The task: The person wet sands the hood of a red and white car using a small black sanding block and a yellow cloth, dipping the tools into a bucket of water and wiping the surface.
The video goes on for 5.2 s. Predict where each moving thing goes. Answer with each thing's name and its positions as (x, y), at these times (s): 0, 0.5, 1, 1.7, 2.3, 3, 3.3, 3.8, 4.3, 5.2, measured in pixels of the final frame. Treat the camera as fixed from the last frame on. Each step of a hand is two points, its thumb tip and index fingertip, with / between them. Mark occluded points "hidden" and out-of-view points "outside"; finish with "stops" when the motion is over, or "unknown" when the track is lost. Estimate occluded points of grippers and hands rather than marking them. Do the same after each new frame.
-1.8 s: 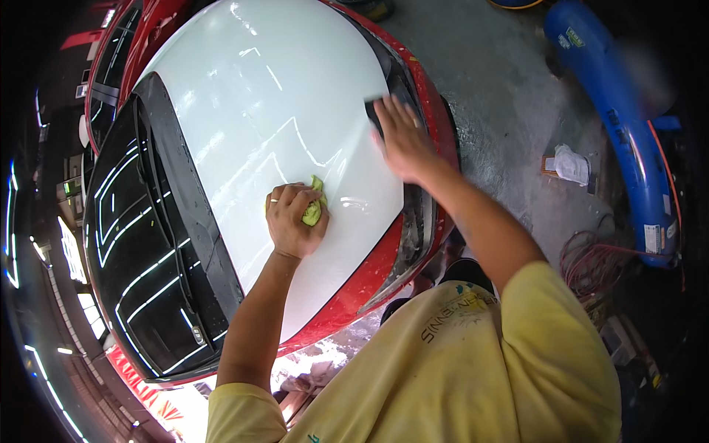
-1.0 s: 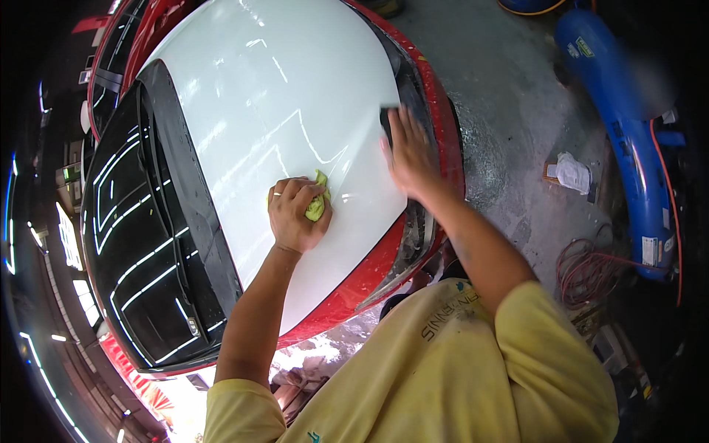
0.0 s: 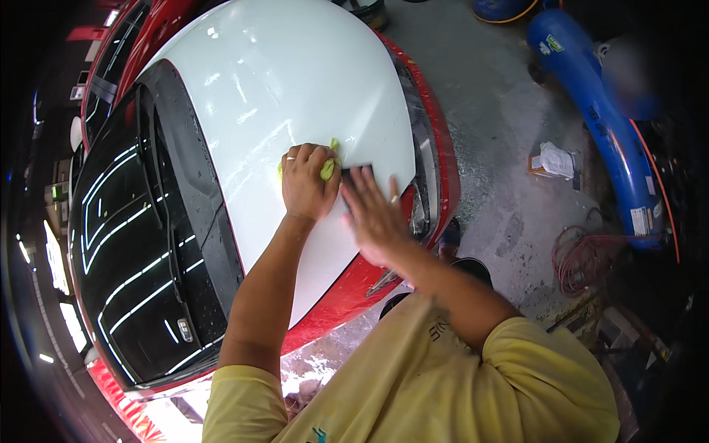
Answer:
black sanding block: (358, 179) (378, 130) (388, 80) (394, 164) (313, 244) (365, 25) (404, 2) (389, 89) (380, 172) (353, 238)
yellow cloth: (321, 166) (322, 156) (324, 160) (327, 166) (285, 228) (354, 110) (288, 106) (271, 96) (287, 142) (279, 169)
left hand: (335, 166)/(333, 156) (337, 146)/(331, 131) (334, 159)/(326, 139) (333, 166)/(328, 143) (286, 216)/(283, 222) (388, 88)/(379, 82) (316, 74)/(301, 76) (401, 106)/(396, 119) (390, 151)/(382, 169) (351, 202)/(351, 241)
right hand: (350, 194)/(355, 160) (367, 154)/(379, 124) (377, 106)/(382, 81) (390, 188)/(382, 150) (321, 266)/(306, 242) outside/(348, 21) outside/(391, 1) (384, 75)/(369, 74) (309, 143)/(294, 142) (280, 173)/(273, 166)

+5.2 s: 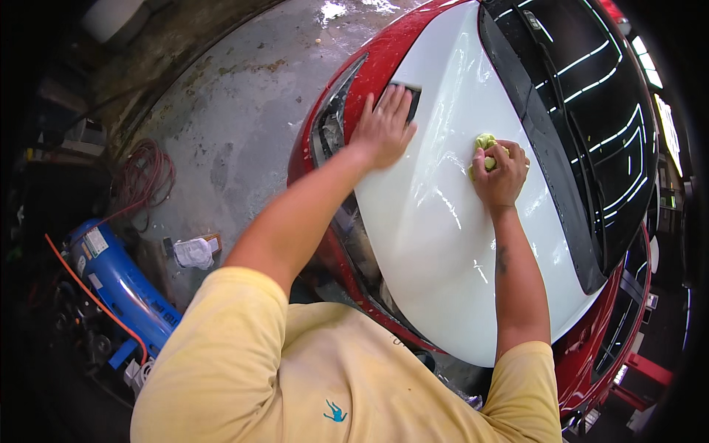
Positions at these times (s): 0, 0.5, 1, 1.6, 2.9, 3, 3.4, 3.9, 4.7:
black sanding block: (403, 102) (385, 195) (374, 194) (382, 194) (415, 113) (381, 167) (389, 144) (381, 153) (398, 159)
yellow cloth: (485, 154) (491, 156) (489, 154) (488, 158) (505, 138) (507, 141) (507, 140) (504, 137) (507, 142)
left hand: (411, 134)/(404, 99) (404, 218)/(385, 180) (407, 221)/(373, 185) (404, 227)/(387, 180) (428, 157)/(418, 103) (395, 211)/(391, 154) (406, 184)/(396, 129) (397, 202)/(387, 146) (411, 199)/(412, 141)
right hand: (482, 153)/(489, 159) (477, 155)/(492, 137) (476, 152)/(492, 136) (482, 155)/(487, 142) (500, 138)/(506, 135) (501, 139)/(507, 137) (500, 135)/(506, 133) (497, 133)/(504, 131) (501, 143)/(507, 140)

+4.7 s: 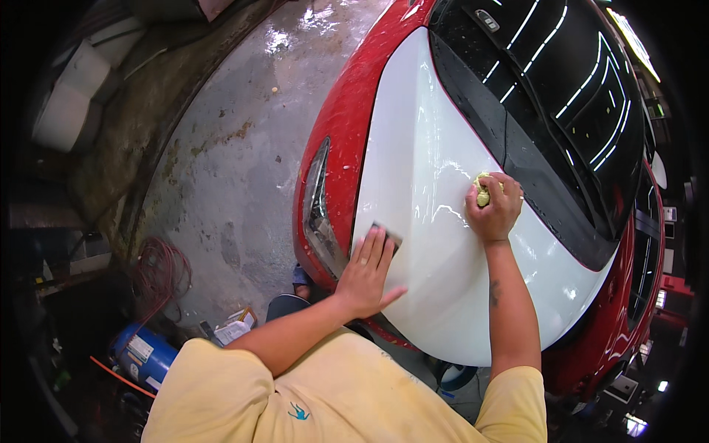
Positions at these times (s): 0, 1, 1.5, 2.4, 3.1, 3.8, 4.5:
black sanding block: (383, 241) (384, 187) (377, 148) (401, 166) (412, 171) (378, 152) (377, 222)
yellow cloth: (483, 190) (473, 174) (473, 175) (484, 191) (484, 192) (474, 179) (480, 186)
left hand: (406, 272)/(391, 220) (417, 219)/(381, 176) (414, 181)/(375, 139) (424, 199)/(399, 146) (432, 207)/(407, 152) (409, 197)/(377, 151) (404, 247)/(378, 200)
right hand: (477, 187)/(483, 183) (465, 171)/(473, 168) (466, 173)/(474, 170) (476, 188)/(482, 183) (475, 186)/(482, 181) (469, 173)/(477, 172) (474, 179)/(480, 178)

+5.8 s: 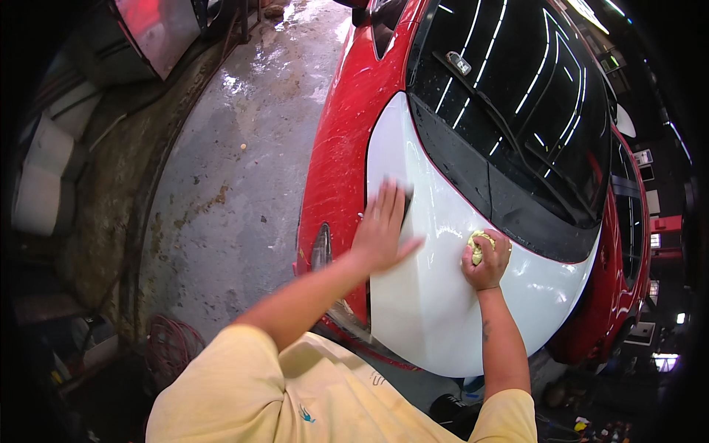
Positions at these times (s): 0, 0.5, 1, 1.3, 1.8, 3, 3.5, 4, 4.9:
black sanding block: (401, 203) (375, 164) (376, 138) (397, 223) (389, 270) (430, 375) (403, 223) (390, 185) (387, 169)
yellow cloth: (479, 247) (476, 242) (474, 237) (476, 242) (467, 233) (394, 263) (431, 73) (435, 79) (439, 82)
left hand: (419, 235)/(396, 183) (411, 211)/(376, 173) (413, 172)/(372, 136) (412, 256)/(389, 212) (378, 291)/(389, 273) (381, 302)/(383, 296) (439, 87)/(433, 76) (446, 89)/(444, 82) (447, 91)/(448, 85)
right hand: (470, 246)/(476, 240) (468, 243)/(475, 237) (466, 242)/(472, 236) (467, 241)/(473, 235) (460, 233)/(477, 221) (424, 374)/(433, 373) (386, 249)/(389, 225) (362, 215)/(375, 192) (359, 190)/(372, 166)

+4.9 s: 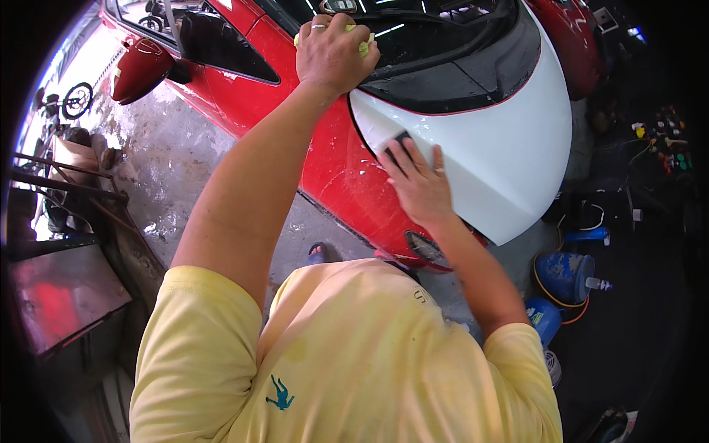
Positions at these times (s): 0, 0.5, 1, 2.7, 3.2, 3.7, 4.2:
black sanding block: (398, 148) (431, 180) (395, 138) (403, 129) (484, 174) (499, 185) (532, 212)
yellow cloth: (353, 41) (358, 39) (358, 41) (349, 43) (349, 44) (335, 44) (448, 131)
left hand: (372, 43)/(364, 36) (377, 43)/(368, 39) (377, 44)/(370, 37) (368, 46)/(359, 42) (366, 47)/(358, 41) (351, 45)/(341, 38) (449, 134)/(452, 127)
right hand: (398, 184)/(387, 160) (419, 198)/(408, 175) (386, 170)/(380, 141) (390, 155)/(394, 123) (470, 181)/(478, 164) (484, 191)/(493, 178) (518, 211)/(529, 205)

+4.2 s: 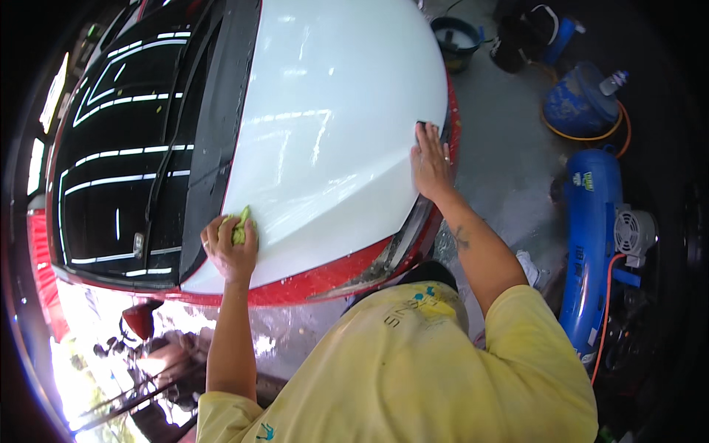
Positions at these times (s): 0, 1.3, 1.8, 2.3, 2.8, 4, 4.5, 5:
black sanding block: (423, 133) (410, 96) (293, 124) (261, 145) (246, 193) (241, 193) (229, 244) (222, 257)
yellow cloth: (237, 229) (238, 232) (190, 271) (183, 265) (183, 265) (183, 263) (184, 264) (166, 273)
left hand: (243, 226)/(236, 223) (244, 227)/(237, 225) (191, 263)/(183, 263) (181, 260)/(174, 260) (182, 260)/(175, 260) (184, 258)/(176, 258) (182, 258)/(176, 259) (164, 269)/(160, 270)
right hand: (405, 155)/(413, 131) (394, 128)/(395, 100) (300, 157)/(285, 133) (278, 186)/(257, 163) (264, 217)/(241, 199) (264, 220)/(236, 207) (253, 260)/(229, 243) (246, 275)/(222, 255)

